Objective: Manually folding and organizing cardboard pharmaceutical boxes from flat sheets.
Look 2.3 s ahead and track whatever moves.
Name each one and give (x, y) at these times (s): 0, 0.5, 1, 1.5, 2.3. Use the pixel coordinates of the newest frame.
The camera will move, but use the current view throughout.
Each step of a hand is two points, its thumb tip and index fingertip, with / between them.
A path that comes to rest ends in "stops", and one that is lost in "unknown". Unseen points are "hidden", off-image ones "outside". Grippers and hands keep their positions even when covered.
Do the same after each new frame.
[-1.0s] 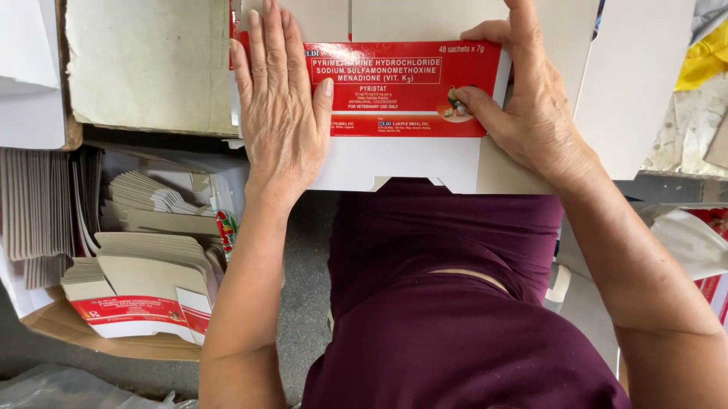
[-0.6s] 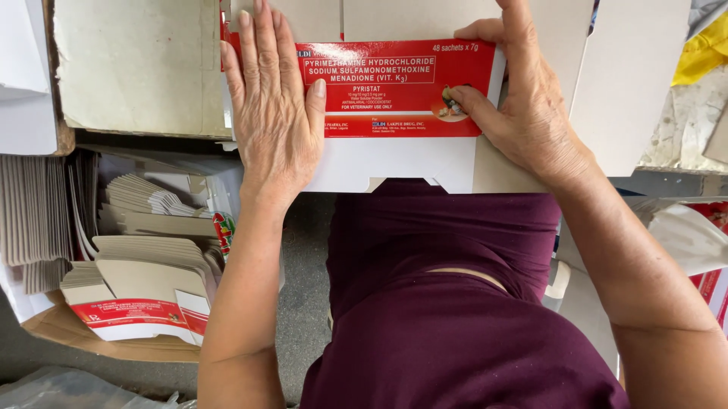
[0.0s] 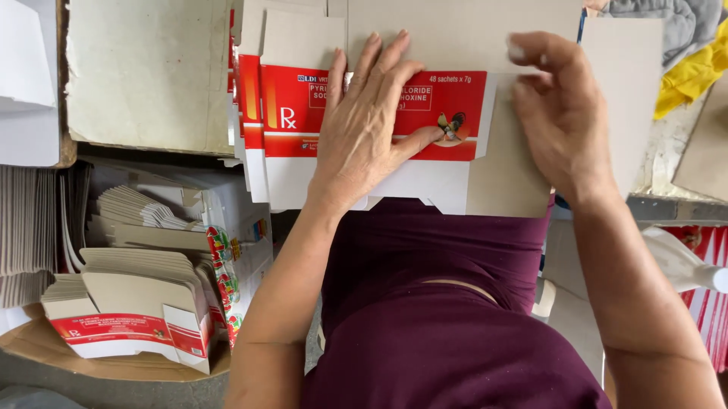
right hand: (513, 98)/(522, 56) (518, 130)/(485, 123) (525, 108)/(484, 92) (530, 126)/(485, 118) (524, 136)/(487, 142)

